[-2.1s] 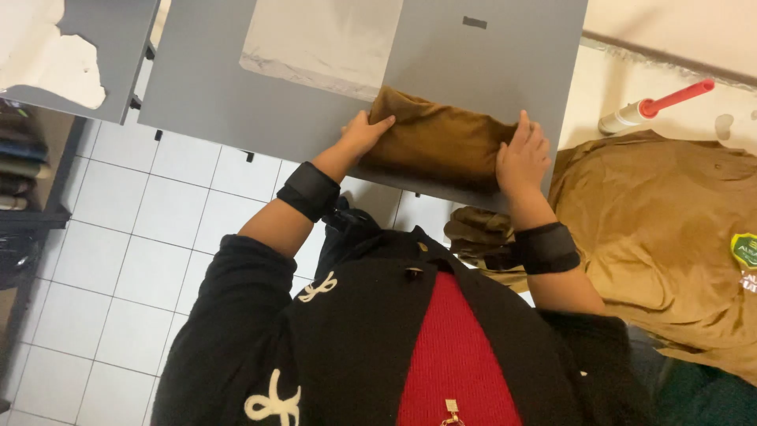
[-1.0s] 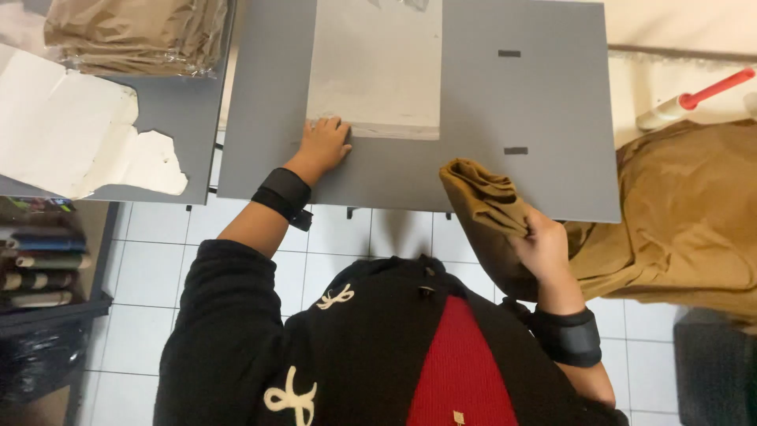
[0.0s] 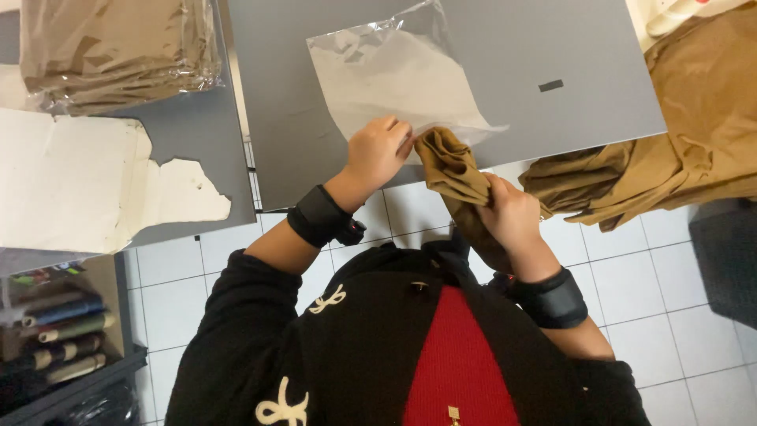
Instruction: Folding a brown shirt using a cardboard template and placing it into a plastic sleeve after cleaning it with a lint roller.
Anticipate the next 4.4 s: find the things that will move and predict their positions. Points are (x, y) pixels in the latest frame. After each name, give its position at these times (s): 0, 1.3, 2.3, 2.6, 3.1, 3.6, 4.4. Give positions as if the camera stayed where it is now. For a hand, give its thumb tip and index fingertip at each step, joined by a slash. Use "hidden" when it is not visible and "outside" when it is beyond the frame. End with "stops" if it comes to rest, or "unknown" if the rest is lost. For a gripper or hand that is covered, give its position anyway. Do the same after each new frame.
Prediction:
folded brown shirt: (464, 189) (446, 102) (464, 90) (458, 93) (465, 88) (472, 91) (463, 100)
clear plastic sleeve: (396, 77) (391, 27) (386, 52) (378, 51) (388, 48) (398, 63) (381, 56)
left hand: (414, 138)/(406, 137) (448, 147)/(424, 113) (373, 141)/(362, 99) (375, 137)/(369, 113) (386, 151)/(383, 126) (375, 132)/(363, 104) (422, 140)/(413, 134)
right hand: (480, 200)/(483, 174) (446, 94)/(448, 66) (443, 79)/(435, 34) (476, 77)/(471, 55) (442, 125)/(419, 114) (468, 144)/(452, 128) (424, 155)/(407, 142)

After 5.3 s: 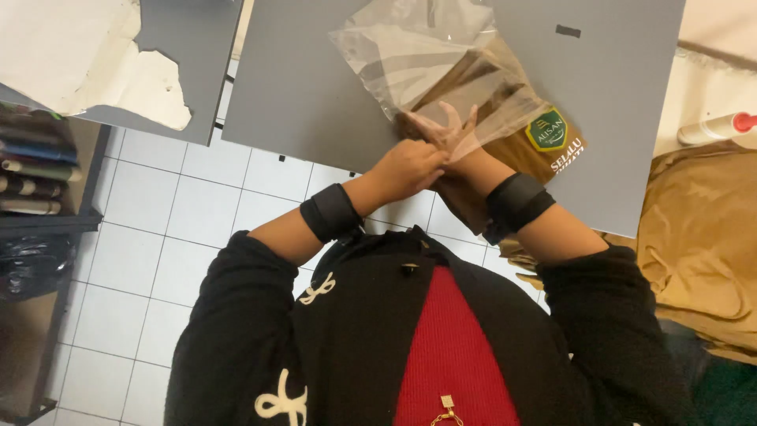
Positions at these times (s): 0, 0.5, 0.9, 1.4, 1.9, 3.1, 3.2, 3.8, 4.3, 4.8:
folded brown shirt: (491, 133) (495, 130) (500, 135) (480, 155) (504, 161) (501, 145) (502, 142) (494, 147) (516, 118) (504, 115)
clear plastic sleeve: (438, 71) (437, 75) (442, 79) (403, 122) (434, 113) (423, 115) (423, 116) (418, 105) (471, 30) (480, 28)
left hand: (440, 173)/(439, 160) (393, 126)/(403, 113) (399, 128)/(401, 128) (388, 200)/(395, 198) (410, 113)/(423, 109) (450, 72)/(453, 56) (448, 70)/(447, 56) (481, 78)/(480, 66) (486, 83)/(505, 77) (408, 97)/(435, 82)
right hand: (424, 151)/(407, 121) (431, 166)/(406, 136) (461, 212)/(446, 190) (502, 195)/(495, 165) (505, 142)/(508, 106) (514, 130)/(530, 77) (531, 126)/(550, 76) (543, 165)/(573, 148) (524, 178)/(550, 169) (506, 202)/(520, 196)

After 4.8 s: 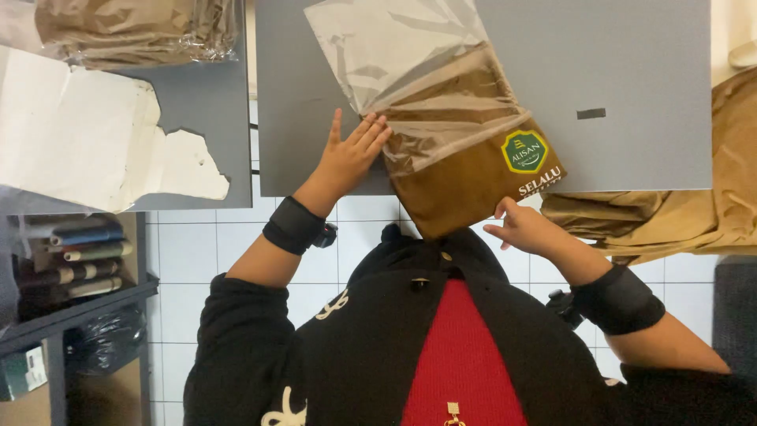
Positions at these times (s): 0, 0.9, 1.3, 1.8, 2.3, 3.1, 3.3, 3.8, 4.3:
folded brown shirt: (464, 142) (443, 136) (460, 112) (471, 18) (482, 89) (457, 92) (448, 99) (434, 104) (453, 100)
clear plastic sleeve: (416, 69) (410, 57) (425, 34) (446, 69) (469, 116) (438, 96) (435, 106) (437, 104) (458, 102)
left hand: (365, 148)/(387, 129) (377, 168)/(395, 160) (378, 108)/(385, 97) outside (389, 97)/(372, 43) outside outside outside/(325, 15) unknown
right hand: (489, 225)/(503, 215) (520, 147)/(486, 135) (509, 98)/(512, 77) (512, 77)/outside (523, 67)/outside (513, 115)/(705, 29) (517, 124)/(676, 35) (528, 114)/(553, 70) unknown

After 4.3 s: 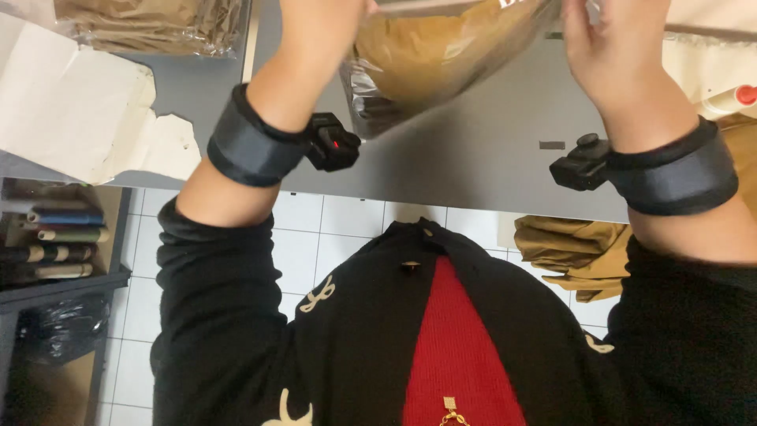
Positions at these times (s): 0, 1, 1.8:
folded brown shirt: (443, 112) (462, 116) (440, 154)
clear plastic sleeve: (448, 113) (470, 119) (452, 152)

